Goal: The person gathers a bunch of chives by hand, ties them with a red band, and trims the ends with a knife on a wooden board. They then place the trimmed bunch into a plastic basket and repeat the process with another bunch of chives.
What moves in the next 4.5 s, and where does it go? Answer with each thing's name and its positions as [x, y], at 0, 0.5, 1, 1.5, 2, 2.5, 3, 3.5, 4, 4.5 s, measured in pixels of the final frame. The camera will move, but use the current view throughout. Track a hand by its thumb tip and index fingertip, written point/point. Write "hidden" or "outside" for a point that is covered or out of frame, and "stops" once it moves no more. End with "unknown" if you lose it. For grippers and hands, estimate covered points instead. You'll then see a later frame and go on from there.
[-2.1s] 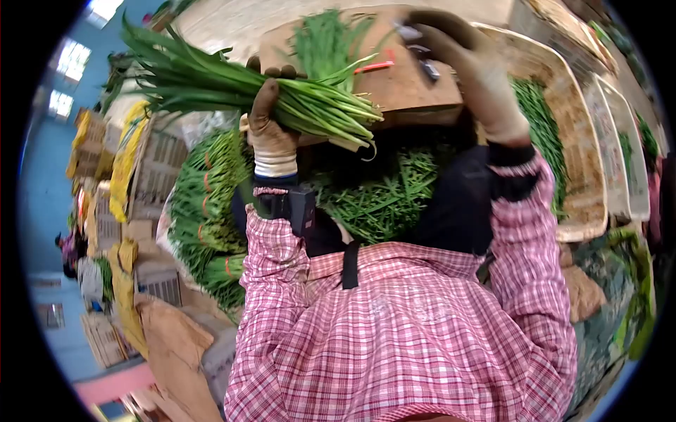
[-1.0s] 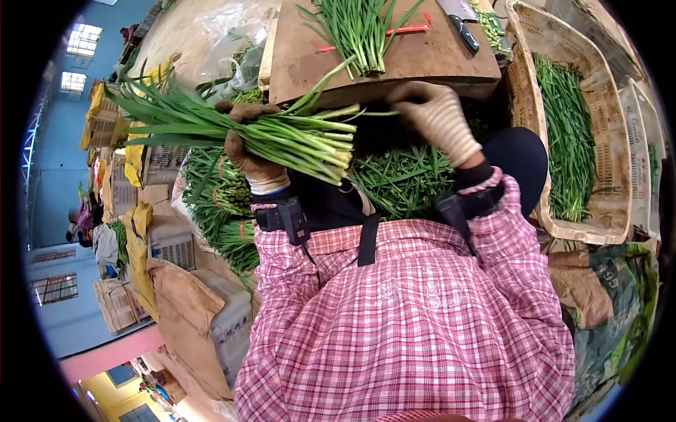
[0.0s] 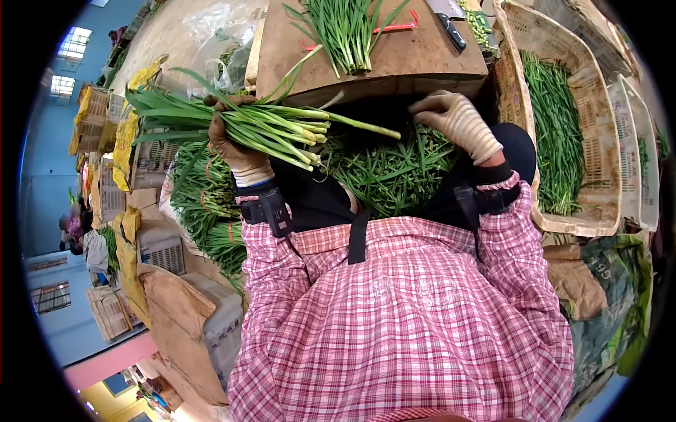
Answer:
bunch of green chives: [224, 119] [208, 122] [226, 109] [263, 85] [246, 81] [254, 76] [257, 80] [248, 78] [228, 85] [224, 95]
left hand: [213, 116]/[231, 100] [207, 118]/[227, 101] [225, 117]/[228, 79] [259, 77]/[258, 60] [255, 63]/[261, 57] [262, 51]/[266, 51] [276, 54]/[278, 58] [275, 53]/[282, 59] [220, 65]/[230, 58] [215, 91]/[232, 70]
right hand: [416, 127]/[415, 104] [452, 119]/[463, 110] [386, 117]/[386, 119] [384, 85]/[378, 72] [431, 99]/[434, 102] [352, 94]/[354, 96] [364, 63]/[366, 60] [357, 87]/[342, 80] [458, 107]/[455, 104] [475, 73]/[478, 81]

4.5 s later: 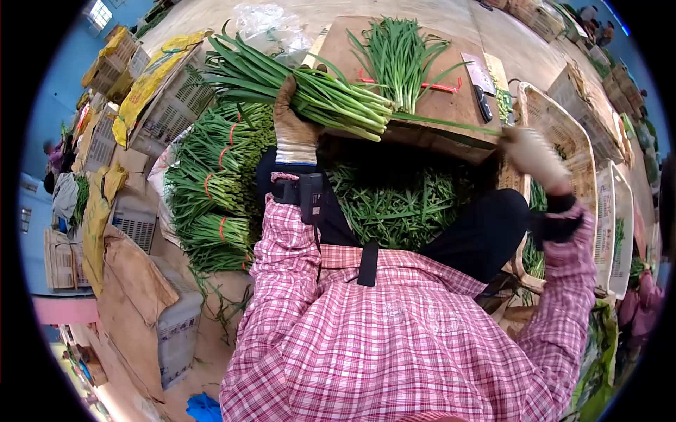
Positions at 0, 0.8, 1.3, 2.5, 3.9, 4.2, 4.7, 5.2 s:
bunch of green chives: [290, 87] [333, 95] [331, 94] [407, 77] [396, 100] [400, 104] [397, 104] [388, 100]
left hand: [286, 78]/[307, 67] [343, 98]/[359, 80] [370, 122]/[364, 101] [371, 86]/[389, 60] [394, 133]/[404, 132] [391, 135]/[405, 131] [386, 128]/[407, 126] [396, 140]/[408, 136]
right hand: [503, 143]/[502, 150] [418, 110]/[425, 103] [412, 132]/[409, 125] [406, 138]/[400, 136] [423, 151]/[428, 145] [443, 139]/[443, 133] [426, 101]/[425, 103] [402, 120]/[417, 125]

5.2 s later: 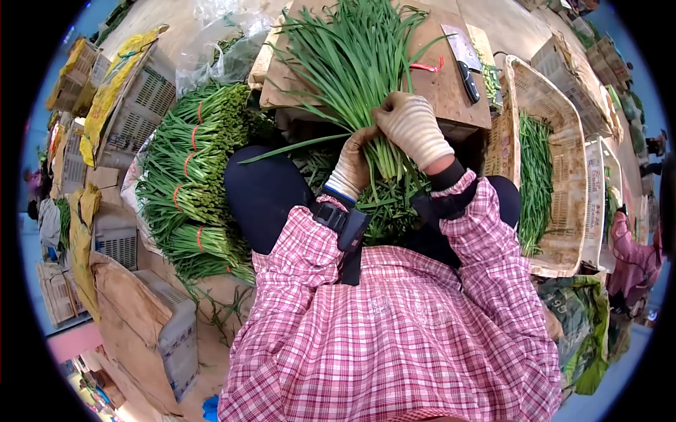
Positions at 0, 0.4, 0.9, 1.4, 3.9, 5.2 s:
bunch of green chives: [357, 87] [364, 92] [362, 88] [362, 86] [327, 74] [335, 99]
left hand: [368, 129]/[381, 124] [377, 128]/[391, 126] [373, 126]/[391, 125] [376, 131]/[386, 128] [223, 63]/[228, 56] [349, 126]/[366, 114]
right hand: [373, 109]/[390, 112] [402, 198]/[398, 192] [446, 247]/[446, 237] [437, 206]/[446, 200] [374, 128]/[368, 129] [387, 120]/[388, 116]

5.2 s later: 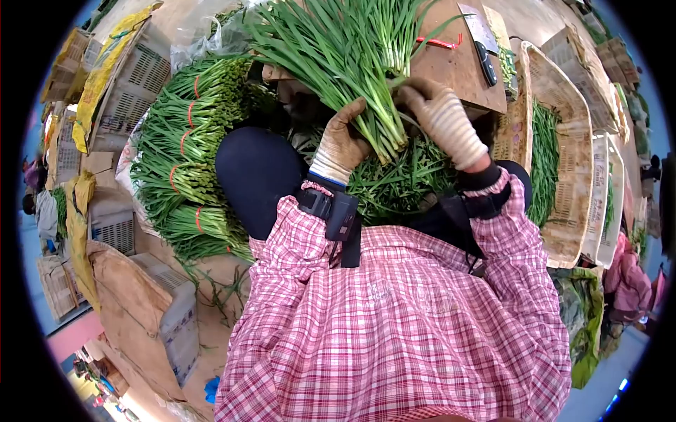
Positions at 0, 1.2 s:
right hand: [400, 96]/[400, 92] [419, 111]/[422, 106]

